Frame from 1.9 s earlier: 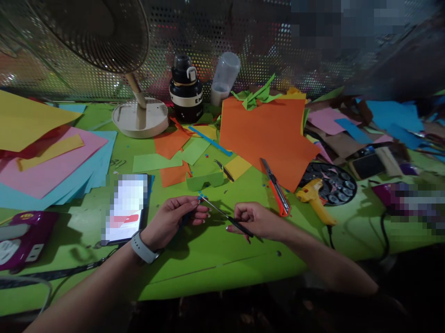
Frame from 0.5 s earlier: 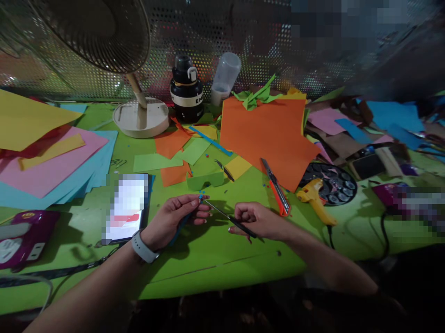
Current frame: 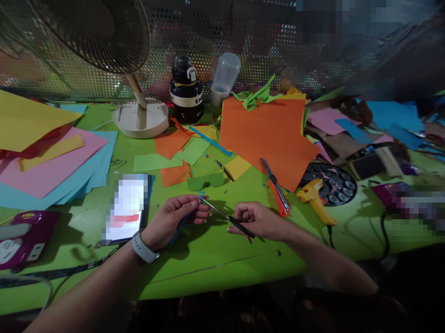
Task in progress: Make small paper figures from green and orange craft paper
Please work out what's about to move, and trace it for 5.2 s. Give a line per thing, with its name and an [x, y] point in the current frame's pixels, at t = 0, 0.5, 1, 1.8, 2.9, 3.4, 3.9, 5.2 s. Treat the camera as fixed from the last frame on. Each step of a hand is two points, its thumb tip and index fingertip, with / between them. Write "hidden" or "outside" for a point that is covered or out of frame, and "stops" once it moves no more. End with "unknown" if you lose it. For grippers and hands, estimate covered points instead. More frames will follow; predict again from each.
left hand: [201, 201]/[205, 201] [202, 202]/[205, 205] [201, 201]/[204, 202] [200, 202]/[203, 202] [201, 202]/[204, 203] [202, 202]/[204, 201] [200, 200]/[203, 200] [203, 207]/[205, 211]
right hand: [228, 239]/[240, 224] [228, 231]/[240, 223] [228, 232]/[239, 223] [228, 237]/[240, 224] [229, 231]/[240, 222] [228, 232]/[241, 222] [230, 229]/[241, 221] [230, 226]/[240, 220]

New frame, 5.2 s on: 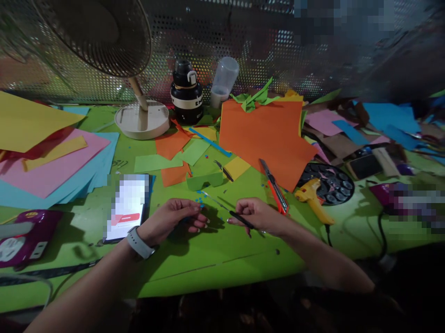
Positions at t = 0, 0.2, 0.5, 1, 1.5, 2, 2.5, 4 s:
black-handled scissors: [236, 215] [240, 196] [239, 187] [243, 185] [245, 186] stops
thin blue paper strip: [188, 215] [177, 208] [166, 214] [172, 175] [156, 191] stops
yellow hot glue gun: [311, 196] [311, 196] [311, 196] [311, 196] [311, 196] [311, 196] [311, 196] [350, 186]
small green paper piece: [205, 180] [205, 180] [205, 180] [205, 180] [205, 180] [205, 180] [183, 175] [190, 178]
left hand: [203, 205]/[204, 210] [189, 189]/[191, 188] [178, 178]/[181, 176] [182, 157]/[182, 157] [190, 179]/[185, 169] [191, 185]/[190, 182] [183, 176]/[177, 177] [189, 186]/[186, 172]
right hand: [229, 224]/[239, 219] [234, 205]/[239, 204] [236, 194]/[247, 196] [247, 189]/[253, 188] [251, 190]/[256, 186] [251, 178]/[256, 181] [283, 166]/[284, 168] [325, 187]/[324, 181]

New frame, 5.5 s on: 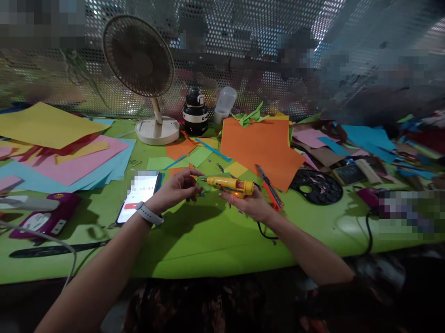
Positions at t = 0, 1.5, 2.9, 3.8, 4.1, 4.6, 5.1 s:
yellow hot glue gun: [232, 186] [230, 188] hidden [299, 193] stops
left hand: [204, 189]/[203, 177] [205, 189]/[203, 177] [203, 187]/[200, 175] [199, 183]/[196, 171] stops

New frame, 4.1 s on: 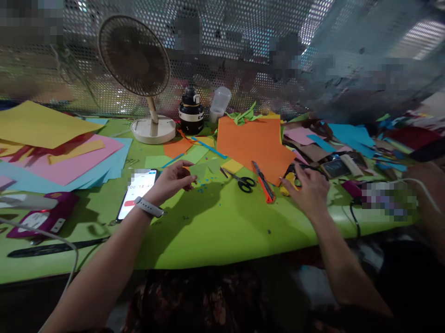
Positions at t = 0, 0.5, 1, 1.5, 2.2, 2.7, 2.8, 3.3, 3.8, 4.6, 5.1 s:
small green paper piece: [198, 171] [197, 170] [198, 170] [202, 176] [203, 180] [204, 180] [206, 180] [209, 183] [207, 182] [194, 165] [198, 166]
left hand: [198, 178]/[194, 168] [197, 177]/[193, 166] [196, 176]/[192, 166] [202, 182]/[199, 174] [205, 187]/[205, 180] [207, 188]/[205, 178] [207, 189]/[205, 179] [208, 183]/[204, 188] [201, 176]/[203, 181] [196, 169]/[186, 160] [197, 170]/[191, 158]
right hand: [279, 180]/[292, 165] [207, 195]/[205, 176] [217, 180]/[211, 174] [223, 181]/[208, 168] [203, 204]/[198, 175] [211, 188]/[201, 172] [213, 183]/[205, 167] [215, 180]/[210, 166] [216, 180]/[213, 163] [281, 185]/[275, 174] [296, 197]/[296, 188]

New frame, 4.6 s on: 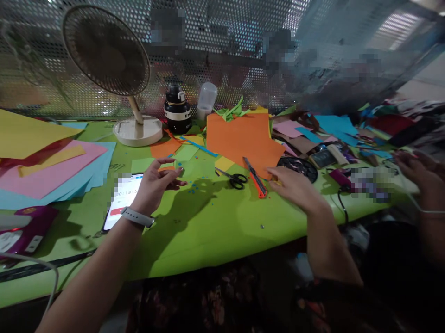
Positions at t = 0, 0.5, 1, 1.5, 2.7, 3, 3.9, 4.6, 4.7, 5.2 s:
yellow hot glue gun: [284, 181] [285, 181] [264, 160] [214, 179] [215, 178] [215, 178] [231, 176] [280, 179] [279, 179] [276, 181]
left hand: [185, 171]/[175, 162] [186, 171]/[179, 159] [189, 175]/[181, 163] [191, 176]/[183, 165] [192, 177]/[184, 165] [192, 177]/[184, 166] [190, 176]/[183, 164] [186, 174]/[177, 161] stops
right hand: [273, 181]/[267, 170] [288, 191]/[287, 182] [253, 172]/[251, 170] [208, 193]/[206, 185] [208, 193]/[204, 184] [208, 193]/[204, 183] [224, 191]/[223, 184] [273, 187]/[286, 171] [275, 186]/[282, 172] [273, 178]/[277, 166]

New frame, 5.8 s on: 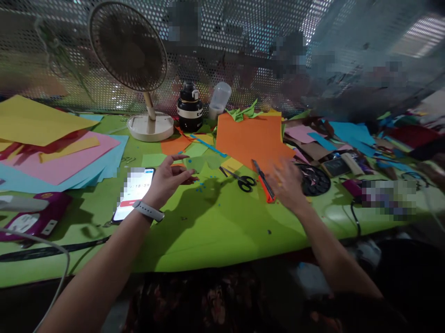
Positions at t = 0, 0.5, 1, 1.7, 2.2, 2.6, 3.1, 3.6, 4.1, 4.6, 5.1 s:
small green paper piece: [195, 164] [194, 164] [190, 161] [191, 162] [193, 164] [195, 166] [196, 166] [205, 172] stops
left hand: [196, 172]/[188, 158] [195, 171]/[187, 158] [191, 168]/[181, 156] [193, 168]/[183, 157] [194, 170]/[185, 159] [196, 171]/[188, 159] [198, 173]/[190, 161] [204, 178]/[198, 166] stops
right hand: [265, 177]/[268, 163] [206, 190]/[208, 172] [238, 158]/[221, 156] [260, 183]/[261, 170] [280, 179]/[289, 173] [239, 195]/[239, 178] [228, 201]/[226, 181] [210, 193]/[204, 172] [214, 189]/[209, 168] [210, 196]/[205, 174] [208, 200]/[202, 175]

